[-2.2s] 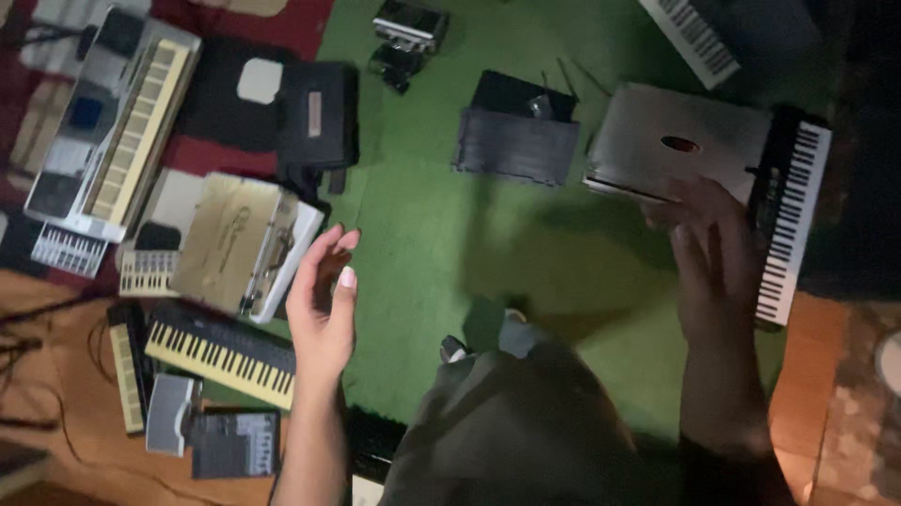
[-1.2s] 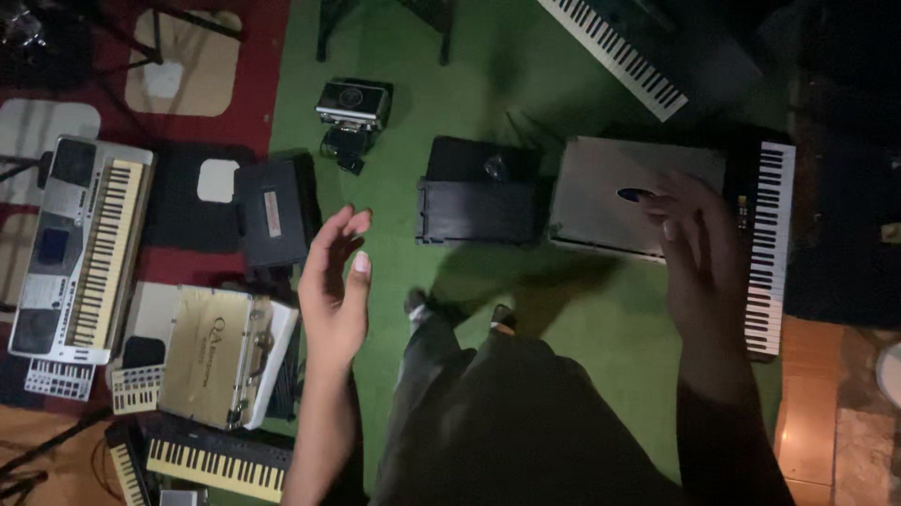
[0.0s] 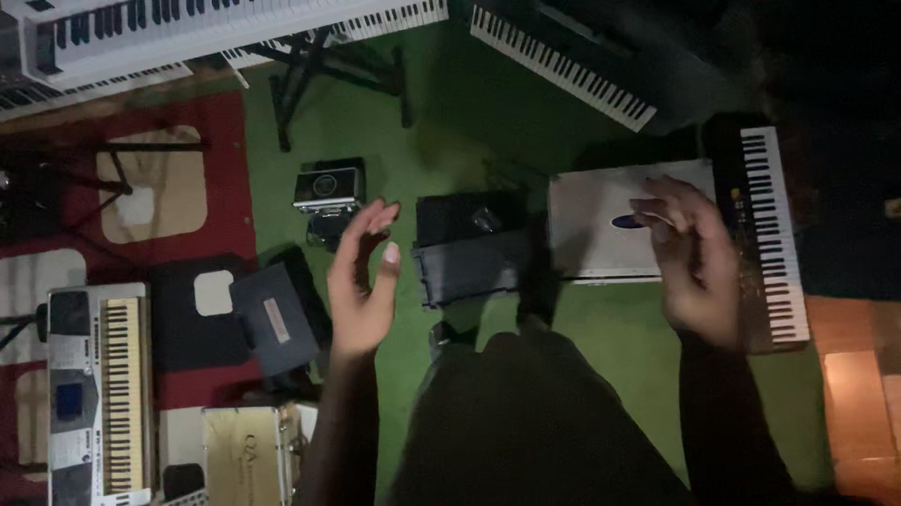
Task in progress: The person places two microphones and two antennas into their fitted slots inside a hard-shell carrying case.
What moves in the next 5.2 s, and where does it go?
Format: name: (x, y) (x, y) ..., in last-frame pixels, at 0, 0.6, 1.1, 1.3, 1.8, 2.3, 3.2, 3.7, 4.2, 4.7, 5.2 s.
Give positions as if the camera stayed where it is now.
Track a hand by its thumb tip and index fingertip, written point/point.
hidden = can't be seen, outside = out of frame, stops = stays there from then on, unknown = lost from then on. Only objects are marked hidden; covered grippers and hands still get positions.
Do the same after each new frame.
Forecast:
pair of black rod antennas: (507, 174) (507, 174) (507, 174) (507, 174) (507, 174) (507, 174) (507, 174) (507, 174) (516, 153) (520, 159) (519, 160)
left hand: (393, 247)/(375, 203) (416, 192)/(401, 147) (408, 158)/(395, 117) (414, 142)/(402, 105) (443, 130)/(439, 111) (473, 176)/(462, 167) (483, 200)/(469, 200) (489, 196)/(478, 193) (495, 187)/(488, 184) (489, 180)/(484, 178) (487, 180)/(482, 177)
right hand: (657, 225)/(660, 179) (675, 167)/(681, 116) (658, 139)/(661, 99) (643, 121)/(645, 85) (568, 119)/(574, 102) (538, 166)/(539, 155) (523, 182)/(524, 176) (510, 194)/(511, 193) (522, 179)/(524, 176) (535, 181)/(537, 181) (532, 174)/(534, 176)

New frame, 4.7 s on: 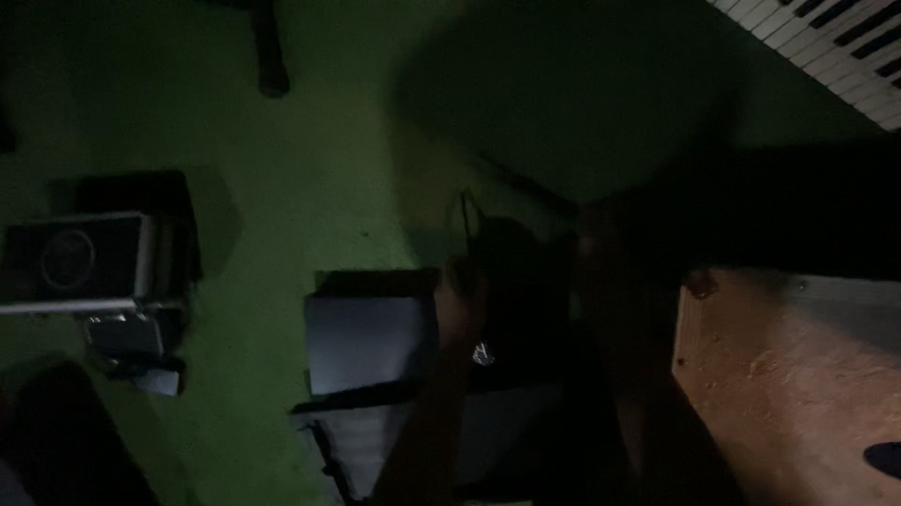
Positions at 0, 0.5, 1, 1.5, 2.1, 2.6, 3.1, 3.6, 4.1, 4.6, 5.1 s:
cable in clear plastic bag: (483, 350) (480, 360) (434, 421) outside hidden hidden hidden hidden hidden hidden hidden
black rod antenna: (467, 239) (463, 251) (383, 290) (355, 482) outside hidden hidden hidden hidden hidden hidden
pair of black rod antennas: (556, 201) (552, 212) (525, 290) outside hidden hidden hidden hidden hidden hidden hidden
left hand: (480, 271)/(468, 262) (473, 282)/(461, 265) (415, 332)/(413, 327) (342, 433)/(352, 410) outside unknown
right hand: (585, 244)/(589, 239) (579, 227)/(583, 228) (560, 281)/(568, 279) (530, 413)/(537, 399) outside unknown

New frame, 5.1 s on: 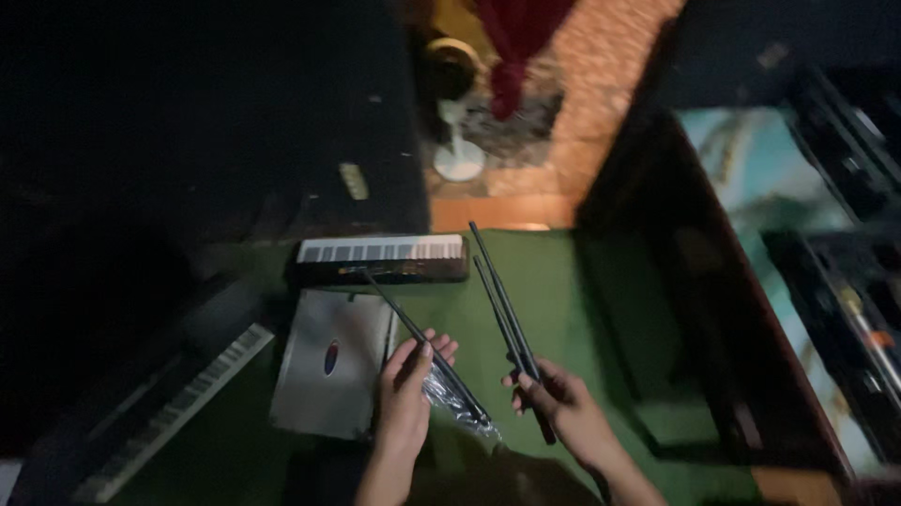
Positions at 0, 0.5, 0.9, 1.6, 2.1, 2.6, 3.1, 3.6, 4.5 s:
cable in clear plastic bag: (455, 399) (522, 350) (499, 287) (578, 216) (643, 164) (683, 95) (751, 102) (769, 153) (719, 197)
black rod antenna: (429, 349) (587, 231) (536, 121) (666, 17) outside outside outside outside (862, 104)
pair of black rod antennas: (514, 337) (602, 310) (589, 259) (649, 184) (717, 134) (757, 85) (828, 99) (839, 148) (776, 203)
left hand: (425, 347)/(433, 334) (517, 291)/(526, 284) (500, 232)/(512, 230) (586, 165)/(593, 167) (648, 115)/(655, 118) (710, 61)/(718, 67) (795, 70)/(801, 79) (827, 133)/(825, 142) (785, 198)/(787, 191)
right hand: (520, 381)/(507, 375) (602, 344)/(588, 337) (576, 286)/(569, 276) (636, 210)/(628, 207) (708, 154)/(698, 154) (742, 91)/(739, 94) (807, 105)/(800, 107) (822, 152)/(810, 155) (770, 205)/(772, 214)

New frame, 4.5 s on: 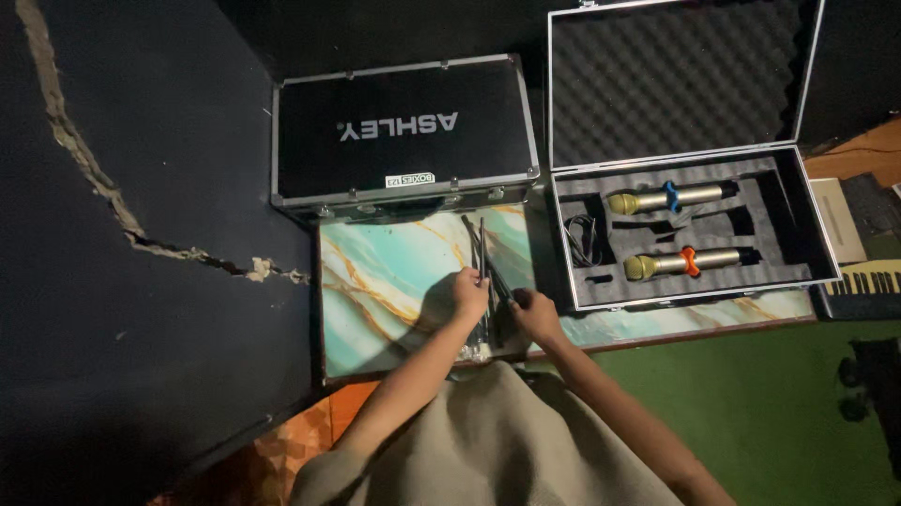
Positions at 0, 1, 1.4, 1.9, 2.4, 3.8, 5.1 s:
cable in clear plastic bag: (476, 337) (463, 316) (463, 316) (461, 312) (480, 282) (504, 290) (554, 299)
pair of black rod antennas: (503, 288) (508, 266) stops
left hand: (491, 272)/(481, 267) (443, 290)/(431, 274) (462, 295)/(439, 276) (465, 303)/(449, 287) (483, 277)/(461, 257) (503, 309)/(505, 298) (552, 327)/(549, 315)
right hand: (510, 300)/(515, 293) (524, 295)/(530, 283) (523, 296)/(528, 281) (522, 297)/(526, 282) (498, 315)/(493, 294) (519, 314)/(517, 307) (570, 327)/(574, 305)

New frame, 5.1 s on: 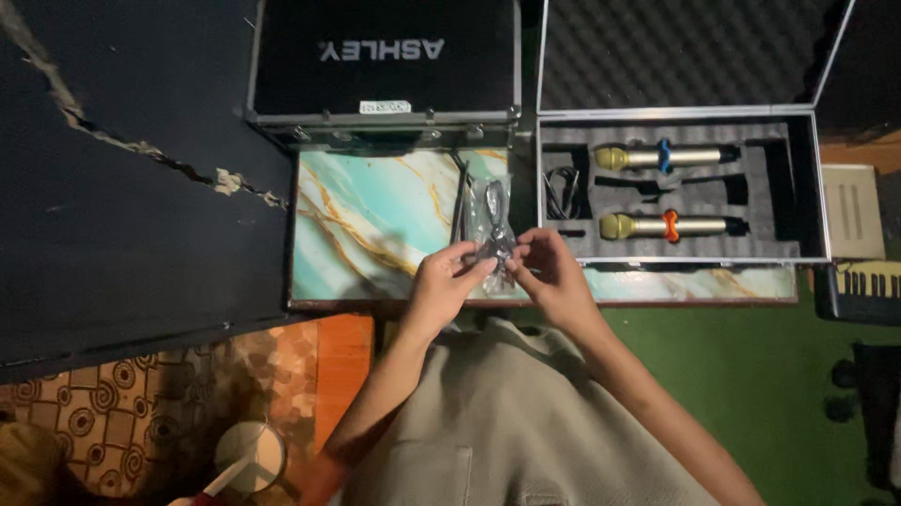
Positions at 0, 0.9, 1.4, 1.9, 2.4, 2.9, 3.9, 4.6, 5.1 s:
cable in clear plastic bag: (493, 233) (532, 204) (649, 198) (695, 188) (705, 188) (782, 193) (770, 172) (757, 182) (794, 163)
left hand: (491, 265)/(492, 253) (524, 227)/(521, 217) (653, 219)/(644, 210) (699, 213)/(688, 203) (705, 213)/(698, 196) (786, 220)/(775, 203) (775, 194)/(772, 194) (762, 193)/(759, 182) (811, 190)/(808, 161)
right hand: (511, 267)/(519, 245) (543, 238)/(549, 218) (676, 227)/(678, 206) (728, 219)/(729, 201) (740, 214)/(744, 198) (831, 223)/(833, 203) (803, 207)/(800, 182) (788, 216)/(786, 207) (824, 200)/(832, 163)

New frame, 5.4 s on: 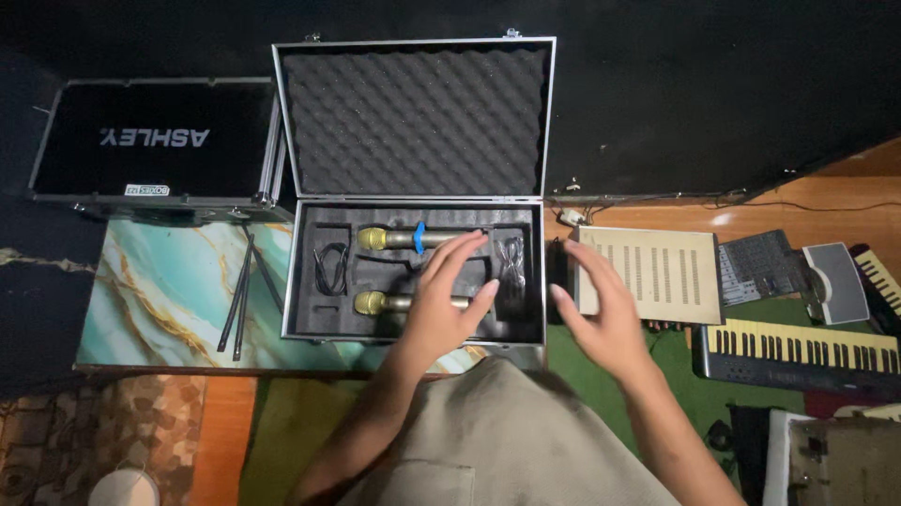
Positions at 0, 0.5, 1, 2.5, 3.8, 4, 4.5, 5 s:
black rod antenna: (235, 294) (235, 294) (235, 294) (235, 294) (235, 294) (235, 294) (240, 286) (276, 281)
pair of black rod antennas: (256, 284) (256, 284) (256, 284) (256, 284) (256, 284) (256, 284) (258, 276) (281, 271)
left hand: (491, 286)/(481, 243) (478, 334)/(465, 283) (374, 416)/(321, 376) outside outside (27, 306)/(21, 273) (222, 312)/(215, 305) (249, 314)/(253, 298)
right hand: (559, 294)/(573, 249) (602, 325)/(613, 273) (532, 331)/(525, 284) outside (124, 327)/(140, 295) (140, 319)/(158, 289) (220, 303)/(233, 300) (234, 286)/(251, 285)

